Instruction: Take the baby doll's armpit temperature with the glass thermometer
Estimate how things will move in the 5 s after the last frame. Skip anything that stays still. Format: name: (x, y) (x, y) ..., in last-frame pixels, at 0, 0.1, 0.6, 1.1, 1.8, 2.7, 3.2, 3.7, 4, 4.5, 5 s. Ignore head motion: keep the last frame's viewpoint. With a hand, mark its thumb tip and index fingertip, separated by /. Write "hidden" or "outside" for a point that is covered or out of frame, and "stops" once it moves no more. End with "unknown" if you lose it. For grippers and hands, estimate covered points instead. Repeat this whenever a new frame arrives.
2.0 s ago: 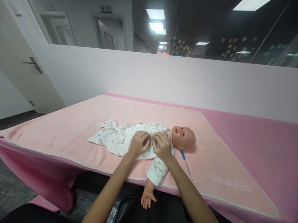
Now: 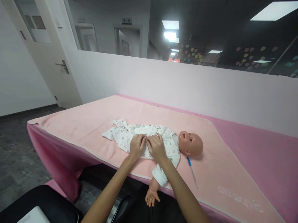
glass thermometer with blue cap: (192, 172) (192, 172) (192, 172) (192, 172) (192, 171) (197, 173) (178, 133) hidden hidden hidden hidden
left hand: (145, 137)/(147, 140) (145, 137)/(147, 140) (145, 138)/(147, 140) (158, 127)/(160, 128) (164, 138)/(163, 138) (163, 120)/(161, 123) (165, 118)/(166, 120) (169, 123)/(169, 126) (169, 132)/(168, 133) (164, 121)/(163, 121) (163, 127)/(158, 129)
right hand: (148, 140)/(146, 141) (148, 141)/(146, 141) (152, 139)/(149, 133) (193, 171)/(195, 163) (194, 174)/(194, 170) (201, 178)/(199, 176) (182, 131)/(180, 132) (166, 125)/(169, 124) (167, 128)/(169, 125) (180, 139)/(173, 137) (195, 130)/(189, 133)

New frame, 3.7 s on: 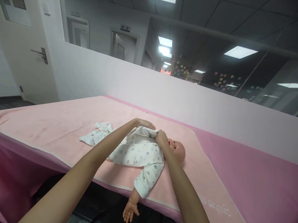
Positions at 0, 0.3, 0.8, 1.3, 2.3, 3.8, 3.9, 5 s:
left hand: (156, 131)/(156, 133) (156, 140)/(154, 141) (152, 128)/(151, 129) (150, 134)/(145, 136) (150, 135)/(145, 136) (150, 135)/(145, 137) (150, 135)/(145, 137) (157, 151)/(154, 150)
right hand: (153, 133)/(156, 131) (154, 135)/(156, 133) (165, 148)/(159, 145) (179, 139)/(174, 142) (182, 143)/(175, 144) stops

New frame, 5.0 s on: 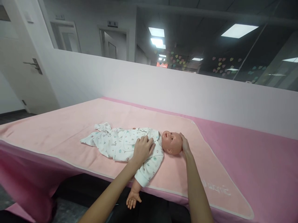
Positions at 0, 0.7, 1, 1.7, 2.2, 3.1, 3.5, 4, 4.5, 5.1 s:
glass thermometer with blue cap: hidden hidden hidden (159, 121) (177, 154) (181, 171) stops
left hand: (154, 143)/(152, 143) (151, 124)/(150, 127) (150, 124)/(149, 125) (148, 146)/(150, 145) (148, 147)/(151, 145) (151, 132)/(151, 135) (149, 131)/(149, 134) (148, 130)/(148, 131) (155, 137)/(156, 135) (154, 138)/(156, 137)
right hand: (179, 133)/(172, 135) (160, 133)/(157, 132) (157, 132)/(157, 133) (174, 125)/(171, 124) (189, 163)/(186, 161) (154, 141)/(151, 139) (156, 142)/(152, 139) (155, 144)/(151, 142) (156, 140)/(153, 138) (155, 139)/(154, 138)

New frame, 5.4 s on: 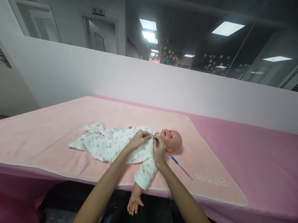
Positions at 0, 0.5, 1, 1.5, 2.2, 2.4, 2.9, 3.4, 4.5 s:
left hand: (152, 137)/(155, 137) (152, 136)/(153, 139) (153, 138)/(155, 135) (146, 135)/(145, 137) (142, 135)/(140, 136) (141, 135)/(140, 136) (141, 134)/(142, 135) (139, 133)/(141, 134) (140, 141)/(141, 140)
right hand: (156, 139)/(153, 138) (156, 139)/(153, 139) (156, 138)/(154, 136) (150, 144)/(145, 143) (142, 141)/(139, 139) (140, 142)/(138, 138) (141, 142)/(140, 142) (142, 141)/(139, 141) (144, 140)/(140, 138)

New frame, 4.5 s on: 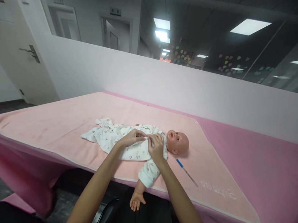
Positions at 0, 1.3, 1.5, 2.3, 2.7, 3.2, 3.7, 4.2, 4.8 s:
left hand: (147, 139)/(147, 139) (146, 139)/(147, 140) (147, 139)/(145, 140) (129, 144)/(134, 142) (122, 138)/(130, 137) (130, 144)/(137, 138) (134, 142)/(137, 141) (133, 141)/(134, 144) (132, 141)/(130, 140)
right hand: (150, 139)/(147, 137) (150, 138)/(147, 138) (150, 139)/(147, 138) (151, 142)/(145, 141) (136, 142)/(137, 140) (138, 141)/(137, 141) (138, 141)/(136, 140) (139, 140)/(136, 141) (144, 137)/(142, 137)

